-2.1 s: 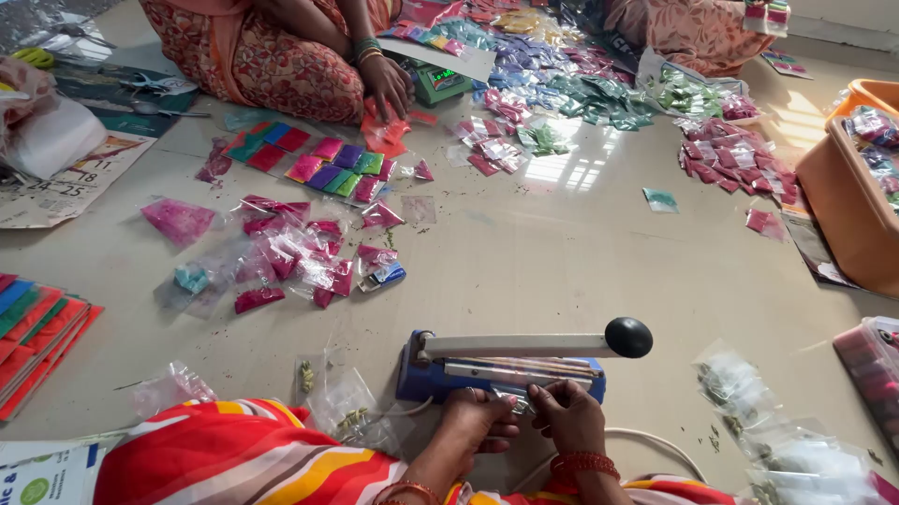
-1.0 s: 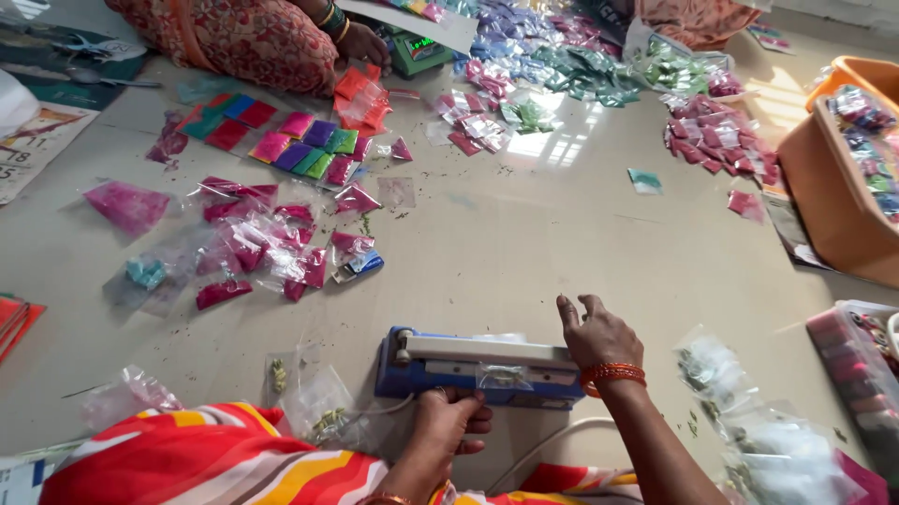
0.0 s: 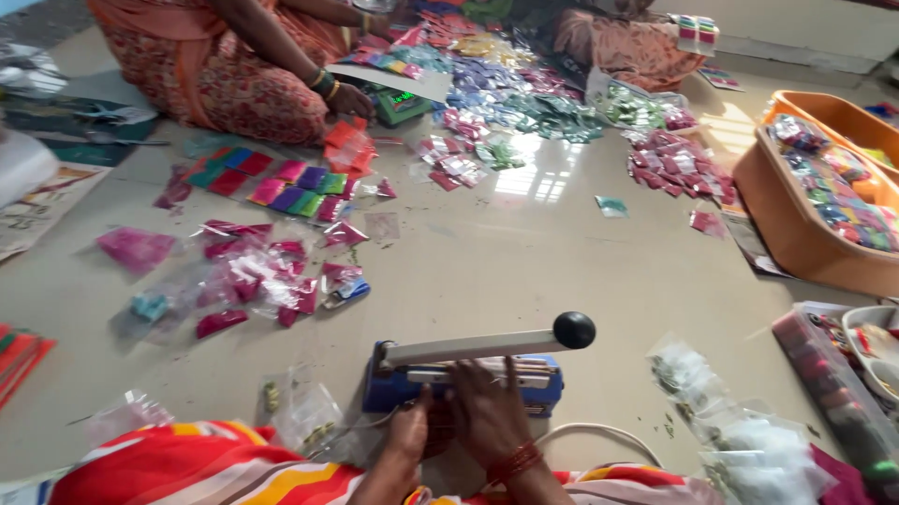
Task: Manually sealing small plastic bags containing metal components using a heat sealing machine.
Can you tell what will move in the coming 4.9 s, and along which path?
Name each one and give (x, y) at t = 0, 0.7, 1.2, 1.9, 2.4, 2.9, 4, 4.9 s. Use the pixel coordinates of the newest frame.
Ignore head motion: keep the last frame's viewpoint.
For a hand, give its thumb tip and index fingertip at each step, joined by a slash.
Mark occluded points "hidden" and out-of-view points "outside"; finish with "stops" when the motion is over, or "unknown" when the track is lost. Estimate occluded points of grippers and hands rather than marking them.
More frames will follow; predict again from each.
small clear bag of greenish pieces: (475, 384) (465, 393) (462, 381) (449, 424) hidden hidden hidden hidden
small clear bag of greenish pieces: hidden hidden (643, 370) (640, 404) (480, 427) (474, 452) (469, 416) (473, 386)
left hand: (424, 385)/(441, 388) (424, 387)/(432, 404) (423, 373)/(430, 388) (434, 405)/(433, 421) (391, 442)/(393, 439) (394, 424)/(398, 418) (461, 397)/(461, 404) (464, 390)/(468, 395)
right hand: (459, 392)/(461, 366) (675, 343)/(700, 337) (665, 358)/(676, 365) (653, 390)/(656, 389) (492, 418)/(479, 406) (493, 449)/(508, 432) (495, 403)/(497, 413) (515, 314)/(533, 301)

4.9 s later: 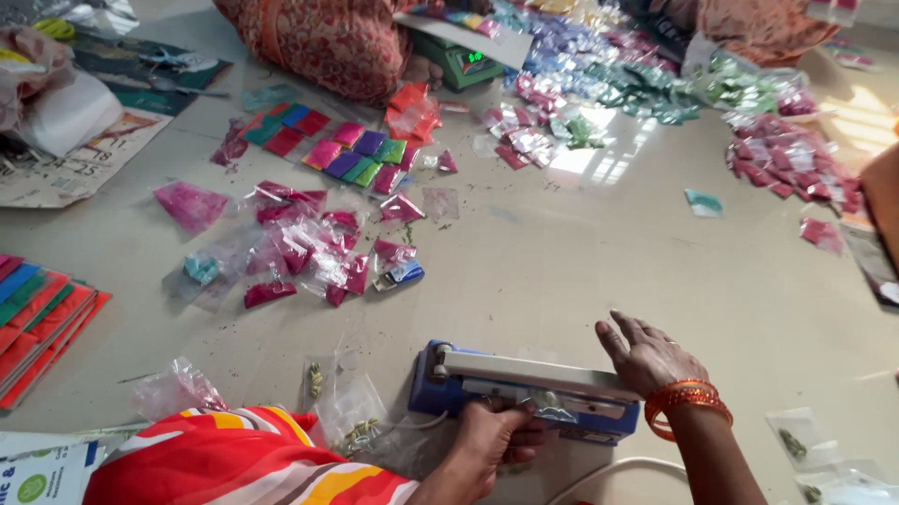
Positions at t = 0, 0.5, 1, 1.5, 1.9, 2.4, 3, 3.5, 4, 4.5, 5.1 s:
blue heat sealer with lever: (523, 393) (521, 392) (533, 408) (528, 400) stops
small clear bag of greenish pieces: (545, 407) (550, 412) (550, 412) (545, 403) (542, 398) (517, 456) hidden hidden hidden hidden hidden
small clear bag of greenish pieces: hidden hidden hidden hidden hidden hidden hidden (511, 444) (510, 448) (443, 417) (443, 429)
left hand: (530, 404)/(533, 409) (490, 411)/(489, 420) (454, 427)/(448, 419) (463, 418)/(458, 416) (467, 417)/(464, 415) (434, 421)/(432, 412) (454, 469)/(453, 466) (490, 473)/(473, 439) (482, 429)/(489, 422) (415, 387)/(428, 381) (424, 384)/(428, 414)
right hand: (599, 328)/(619, 312) (594, 328)/(619, 334) (636, 405)/(650, 368) (496, 409)/(509, 374) (573, 372)/(590, 368) (545, 435)/(543, 424) (515, 457)/(506, 430) (555, 441)/(559, 437) (549, 434)/(542, 428) (475, 469)/(464, 442) (485, 462)/(484, 456)

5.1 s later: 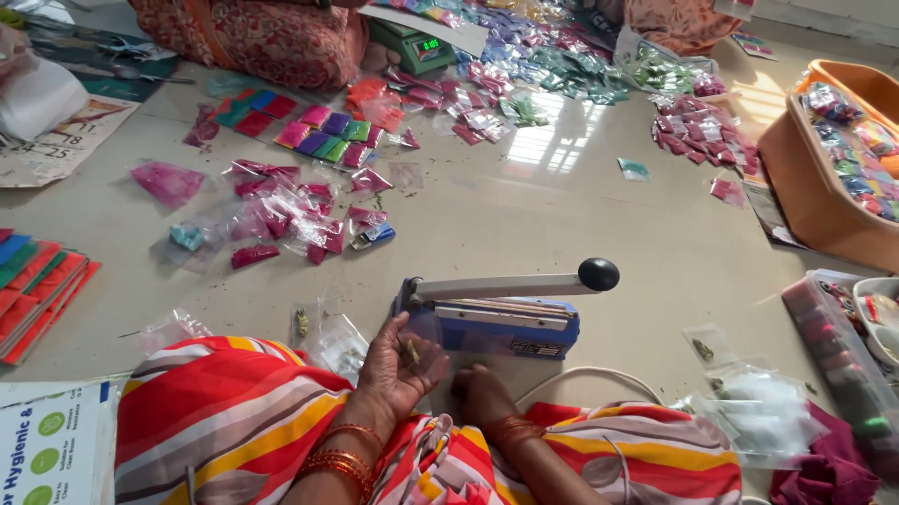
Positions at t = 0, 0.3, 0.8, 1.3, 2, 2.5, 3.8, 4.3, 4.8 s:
small clear bag of greenish pieces: (419, 351) (431, 359) (434, 363) (447, 364) (475, 369) (470, 374) (510, 331) (498, 328) (500, 333)
small clear plastic pouch: hidden hidden (475, 368) (466, 365) (625, 343) (617, 351) stops
left hand: (401, 315)/(406, 340) (417, 328)/(421, 348) (421, 330)/(428, 349) (432, 334)/(455, 348) (456, 368)/(460, 370) (444, 368)/(443, 354) (495, 331)/(494, 341) (486, 327)/(488, 332) (458, 347)/(459, 353)
right hand: (457, 392)/(456, 388) (507, 353)/(503, 353) (474, 344)/(476, 337) (474, 352)/(472, 341) (639, 330)/(648, 314) (518, 383)/(524, 372) (635, 249)/(637, 244) (541, 262)/(562, 256) (554, 266)/(575, 270)

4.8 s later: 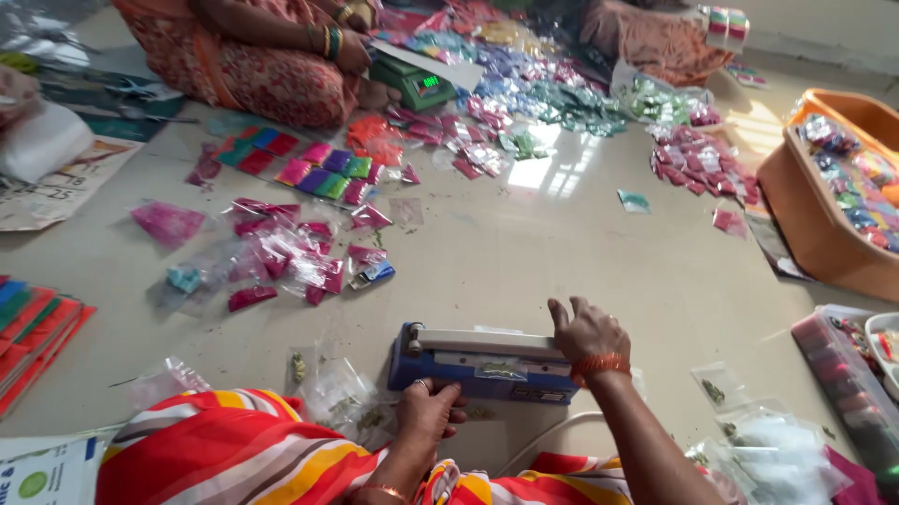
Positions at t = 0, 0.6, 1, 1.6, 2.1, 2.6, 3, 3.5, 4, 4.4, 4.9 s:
blue heat sealer with lever: (486, 363) (486, 360) (486, 360) (486, 360) (486, 360) (486, 360) (478, 356) (474, 348) (487, 352) stops
small clear bag of greenish pieces: hidden hidden hidden (492, 418) (488, 397) (504, 380) (502, 369) (493, 363) (504, 357) (496, 355) (486, 353)
left hand: (456, 384)/(457, 388) (449, 406)/(440, 396) (472, 416)/(453, 400) (484, 423)/(487, 423) (490, 389)/(489, 391) (493, 375)/(494, 386) (489, 369)/(494, 377) (479, 366)/(483, 372) (463, 384)/(467, 386) (451, 379)/(451, 382) (454, 348)/(459, 358)
right hand: (554, 302)/(575, 304) (486, 381)/(501, 348) (515, 351)/(531, 342) (516, 366)/(511, 367) (512, 391)/(510, 395) (525, 370)/(526, 383) (560, 298)/(583, 276) (536, 297)/(559, 299) (563, 326)/(578, 304) (482, 358)/(498, 327) (770, 405)/(767, 412)

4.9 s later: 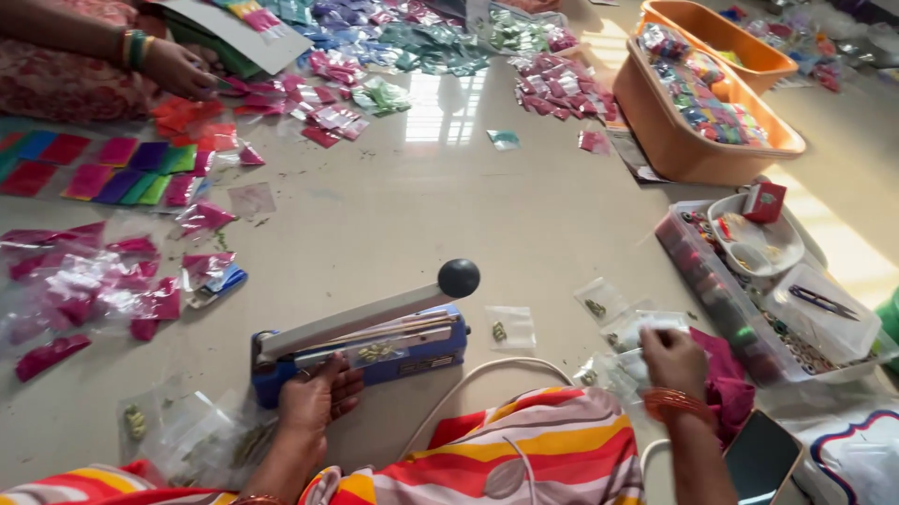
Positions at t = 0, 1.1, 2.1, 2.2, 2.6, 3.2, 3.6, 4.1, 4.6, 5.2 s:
small clear plastic pouch: (510, 328) (510, 328) (510, 328) (510, 328) (510, 328) (510, 328) (510, 328) (496, 333) (486, 330) (486, 336)
small clear bag of greenish pieces: hidden (619, 361) (396, 377) (394, 377) (390, 379) (389, 382) (386, 393) stops
left hand: (336, 357)/(347, 364) (326, 417)/(315, 390) (374, 368)/(386, 377) (373, 367)/(385, 374) (371, 368)/(378, 373) (373, 388)/(374, 383) (365, 393)/(368, 393) stops
right hand: (642, 327)/(642, 333) (619, 353)/(628, 350) (425, 355)/(420, 369) (420, 359)/(417, 371) (415, 367)/(413, 375) (411, 371)/(410, 378) (521, 308)/(518, 312) (521, 324)/(526, 327) (508, 315)/(508, 321) (509, 348)/(479, 323)

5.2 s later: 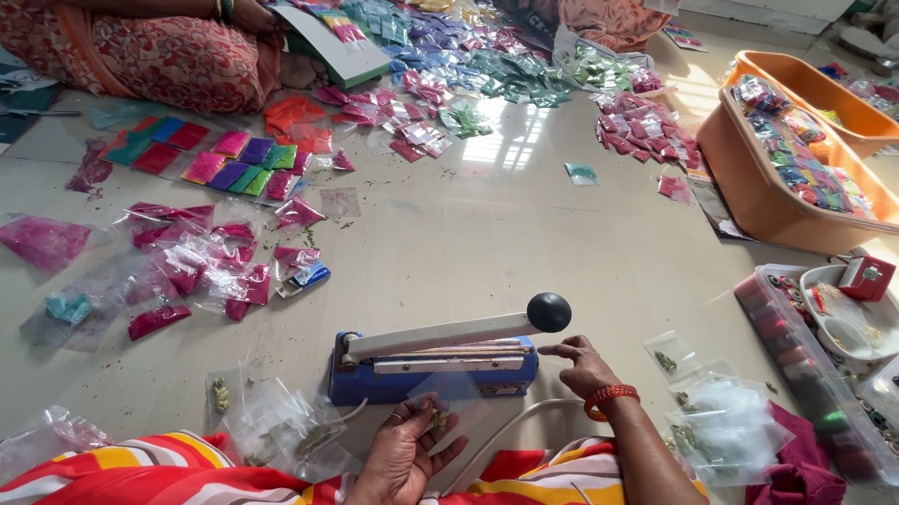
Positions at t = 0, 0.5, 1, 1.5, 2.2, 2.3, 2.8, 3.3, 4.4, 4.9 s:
small clear plastic pouch: (553, 368) (548, 370) (576, 345) (582, 323) hidden hidden hidden hidden hidden hidden
small clear bag of greenish pieces: (447, 408) (447, 407) (446, 404) (448, 403) (442, 402) (444, 402) (454, 407) (456, 410) (458, 411) (461, 385)
left hand: (426, 404)/(432, 402) (427, 404)/(432, 400) (425, 401)/(432, 398) (426, 399)/(431, 398) (413, 396)/(430, 399) (418, 397)/(434, 399) (425, 399)/(445, 402) (432, 407)/(446, 406) (450, 397)/(453, 407) (451, 386)/(452, 396)
right hand: (572, 383)/(541, 351) (535, 387)/(531, 356) (578, 335)/(566, 343) (592, 319)/(588, 336) (583, 376)/(595, 377) (585, 377)/(592, 372) (507, 378)/(506, 371) (488, 397)/(482, 396) (475, 403)/(478, 409) (502, 369)/(509, 373)

